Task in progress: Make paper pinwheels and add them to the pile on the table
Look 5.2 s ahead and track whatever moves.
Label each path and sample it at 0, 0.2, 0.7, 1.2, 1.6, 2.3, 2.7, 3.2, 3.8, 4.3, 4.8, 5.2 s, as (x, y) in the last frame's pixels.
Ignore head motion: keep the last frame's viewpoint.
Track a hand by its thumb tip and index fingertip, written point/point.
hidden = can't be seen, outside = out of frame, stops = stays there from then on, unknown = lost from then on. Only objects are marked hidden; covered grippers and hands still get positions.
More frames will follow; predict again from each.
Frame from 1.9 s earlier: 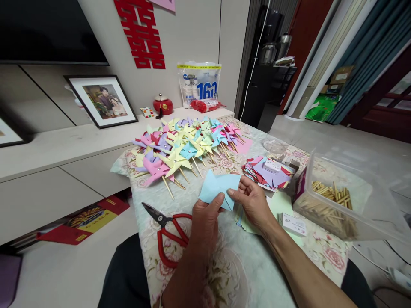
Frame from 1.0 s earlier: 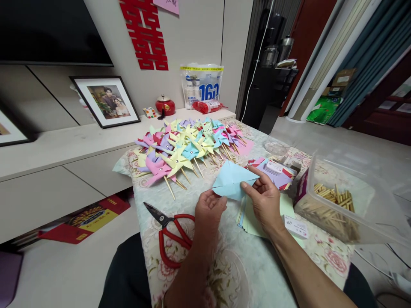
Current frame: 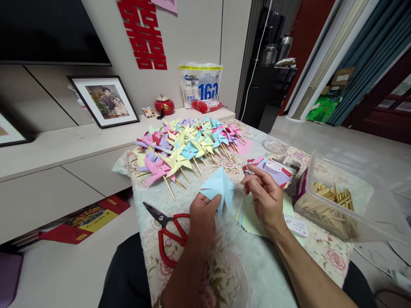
light blue paper square: (219, 187) (225, 193) (230, 186) (222, 190) (215, 187) (213, 186) (218, 184) (220, 186) (220, 186) (221, 190) (230, 202) (229, 202)
left hand: (225, 194)/(218, 188) (227, 195)/(224, 185) (205, 183)/(221, 184) (227, 192)/(224, 189) (219, 191)/(216, 193) (220, 191)/(218, 190) (222, 194)/(221, 196) (221, 195)/(222, 201) (224, 196)/(222, 207) (224, 197)/(220, 208) (229, 204)/(223, 218) (230, 203)/(225, 215)
right hand: (250, 178)/(249, 166) (243, 178)/(245, 164) (234, 185)/(237, 174) (228, 191)/(232, 176) (230, 195)/(224, 193) (222, 204)/(220, 210) (225, 200)/(226, 206) (227, 197)/(229, 203) (227, 196)/(231, 203) (240, 183)/(241, 175) (234, 205)/(229, 176) (234, 205)/(228, 177)

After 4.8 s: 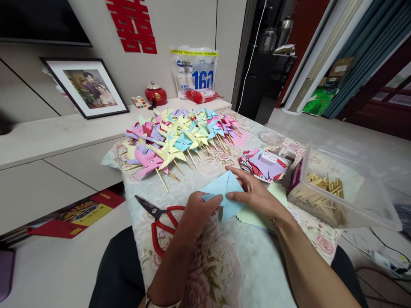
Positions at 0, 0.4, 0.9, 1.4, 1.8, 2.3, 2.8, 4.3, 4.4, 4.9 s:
light blue paper square: (224, 193) (224, 194) (222, 185) (213, 184) (207, 180) (209, 181) (210, 182) (214, 185) stops
left hand: (224, 195)/(217, 210) (225, 195)/(220, 206) (227, 190)/(224, 184) (216, 185)/(214, 180) (211, 183)/(209, 180) (213, 185)/(211, 182) (215, 188)/(212, 187) (221, 191)/(218, 192) stops
right hand: (228, 196)/(224, 168) (229, 196)/(223, 168) (224, 187)/(228, 163) (227, 183)/(230, 162) (226, 191)/(218, 191) (223, 195)/(216, 197) (222, 197)/(215, 202) (224, 192)/(226, 199) stops

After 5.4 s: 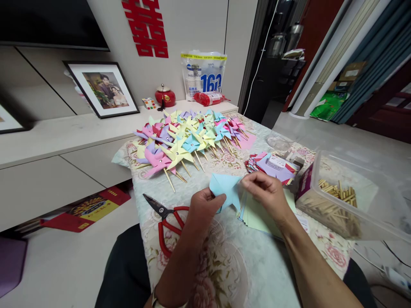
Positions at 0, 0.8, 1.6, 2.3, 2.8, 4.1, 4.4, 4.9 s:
light blue paper square: (225, 190) (236, 201) (243, 182) (221, 185) (218, 186) (224, 189) (225, 189) (220, 185)
right hand: (241, 183)/(241, 185) (240, 207)/(227, 175) (243, 185)/(244, 160) (238, 188)/(235, 176) (231, 199)/(228, 201) (233, 197)/(236, 202) (233, 197)/(236, 202) (231, 193)/(234, 198)

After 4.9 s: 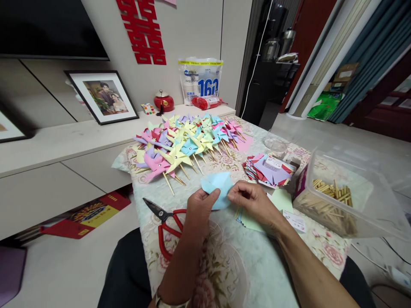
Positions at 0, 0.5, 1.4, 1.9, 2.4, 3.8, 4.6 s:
light blue paper square: (218, 187) (225, 190) (225, 190) (227, 191) (217, 185) (224, 176) (213, 184)
left hand: (224, 189)/(222, 187) (229, 191)/(229, 188) (232, 192)/(229, 188) (231, 195)/(227, 199) (222, 189)/(217, 191) (226, 186)/(230, 183) (220, 185)/(215, 184)
right hand: (228, 195)/(232, 200) (236, 182)/(237, 168) (234, 186)/(236, 167) (237, 185)/(237, 164) (236, 185)/(233, 187) (233, 189)/(232, 189) (233, 187)/(229, 185)

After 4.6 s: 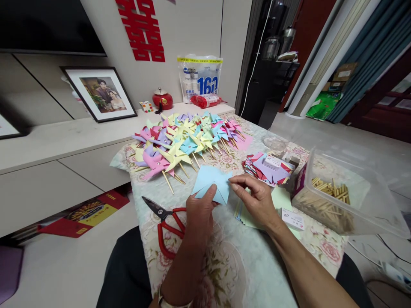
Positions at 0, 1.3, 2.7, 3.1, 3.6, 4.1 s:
right hand: (233, 185)/(229, 183) (225, 197)/(215, 201) (230, 194)/(224, 196) (225, 198)/(222, 203) (226, 195)/(226, 200) (229, 192)/(230, 197)

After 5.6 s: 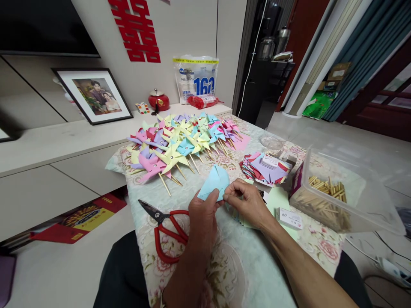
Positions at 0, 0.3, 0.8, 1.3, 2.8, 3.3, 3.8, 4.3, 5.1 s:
light blue paper square: (215, 182) (216, 182) (216, 183) (222, 192) (215, 189) (212, 187) (212, 188) (216, 186) (216, 187)
right hand: (227, 196)/(226, 199) (227, 196)/(227, 199) (226, 196)/(225, 200) (234, 183)/(236, 163) (230, 188)/(231, 174) (228, 196)/(219, 194) (227, 199)/(218, 199) (223, 198)/(223, 201) (227, 195)/(227, 201)

